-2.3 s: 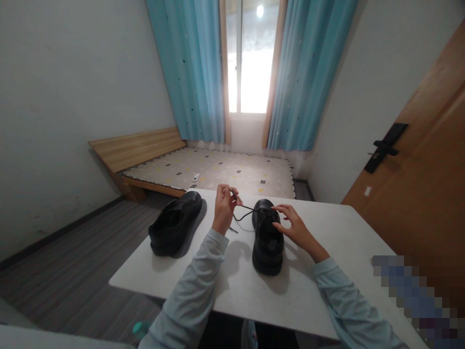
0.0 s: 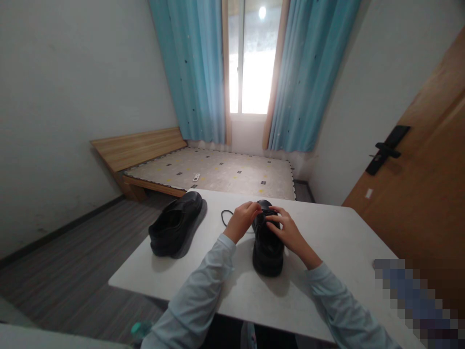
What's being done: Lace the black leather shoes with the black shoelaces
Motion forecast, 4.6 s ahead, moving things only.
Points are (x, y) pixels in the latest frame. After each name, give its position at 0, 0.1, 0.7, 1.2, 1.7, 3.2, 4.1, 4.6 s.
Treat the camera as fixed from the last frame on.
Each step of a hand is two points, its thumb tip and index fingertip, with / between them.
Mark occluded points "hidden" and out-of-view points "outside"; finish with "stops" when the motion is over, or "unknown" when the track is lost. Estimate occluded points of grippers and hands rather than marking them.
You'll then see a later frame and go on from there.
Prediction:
black shoelace: (251, 215) (252, 215) (261, 217) (270, 216) (276, 221) (277, 221) (253, 215) hidden
left hand: (261, 212)/(261, 213) (263, 214)/(262, 215) (270, 225)/(265, 214) (267, 228)/(264, 205) (266, 228)/(264, 208) (264, 223)/(263, 208) (238, 235)/(238, 229) unknown
right hand: (268, 222)/(263, 220) (268, 222)/(263, 220) (267, 221)/(265, 222) (282, 213)/(282, 218) (290, 212)/(283, 215) (289, 212)/(287, 218) (275, 240)/(276, 228) (290, 213)/(290, 219)

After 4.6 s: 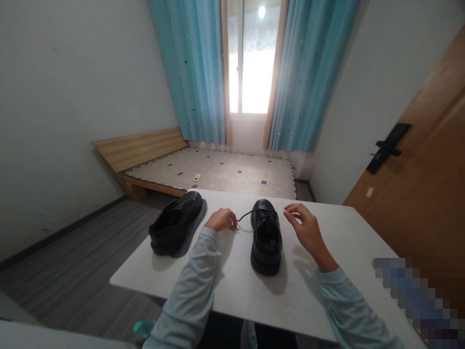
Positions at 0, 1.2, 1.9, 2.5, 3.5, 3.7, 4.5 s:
black shoelace: hidden (265, 213) (265, 212) (272, 204) (272, 210) (272, 210) (271, 215)
right hand: (286, 211)/(286, 216) (271, 217)/(269, 213) (271, 214)/(268, 214) (279, 208)/(282, 208) (277, 214)/(280, 218) (277, 213)/(279, 218) (273, 215)/(277, 219)

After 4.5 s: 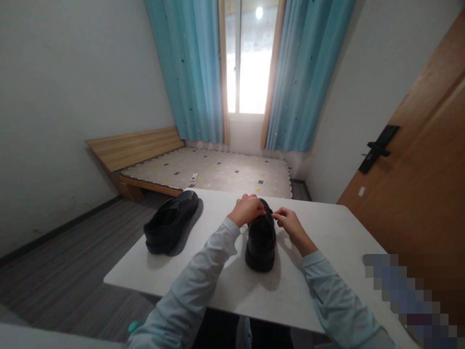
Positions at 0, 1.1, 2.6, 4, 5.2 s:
black shoelace: (269, 213) (269, 212) (265, 208) (255, 207) (259, 212)
left hand: (263, 212)/(264, 213) (263, 211)/(264, 212) (243, 188)/(239, 191) (233, 188)/(232, 190) (256, 215)/(254, 213)
right hand: (271, 214)/(275, 217) (270, 214)/(272, 212) (280, 208)/(284, 211) (275, 212)/(277, 215) (267, 211)/(262, 214)

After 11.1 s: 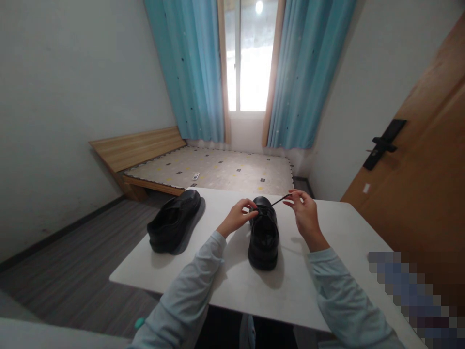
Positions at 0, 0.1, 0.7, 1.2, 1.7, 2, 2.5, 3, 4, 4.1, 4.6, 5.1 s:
black shoelace: (273, 205) (274, 204) (278, 206) (283, 209) (282, 210) (276, 209) (272, 210) (271, 211) (271, 211) (271, 212) (269, 213) (261, 209)
left hand: (258, 213)/(256, 208) (262, 217)/(259, 205) (262, 221)/(261, 205) (261, 221)/(260, 204) (261, 221)/(260, 205) (263, 221)/(262, 205) (265, 220)/(265, 212) (265, 218)/(266, 217) (266, 218)/(266, 217) (266, 218)/(266, 217) (262, 216)/(262, 217) (251, 198)/(249, 201)
right hand: (294, 191)/(291, 195) (298, 190)/(295, 193) (313, 188)/(309, 195) (320, 188)/(316, 194) (316, 189)/(316, 195) (288, 200)/(290, 204) (271, 211)/(275, 215) (269, 211)/(272, 216) (268, 214)/(269, 206) (266, 219)/(268, 204) (268, 221)/(267, 204) (269, 222)/(268, 205)

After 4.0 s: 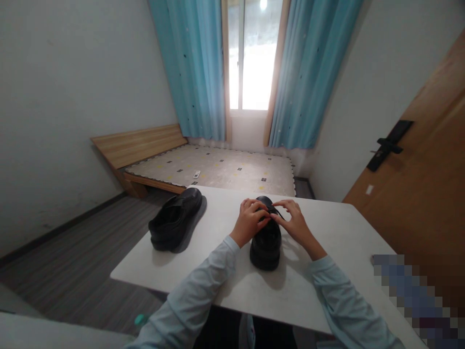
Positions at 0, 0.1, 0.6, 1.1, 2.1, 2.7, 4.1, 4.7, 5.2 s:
black shoelace: (275, 211) (275, 212) (274, 214) (265, 210) stops
left hand: (270, 219)/(270, 218) (269, 219)/(270, 218) (266, 217)/(266, 218) (256, 199)/(254, 202) (264, 207)/(263, 211) (261, 206)/(259, 207) (256, 205)/(254, 208) (258, 206)/(255, 209) (259, 206)/(260, 203)

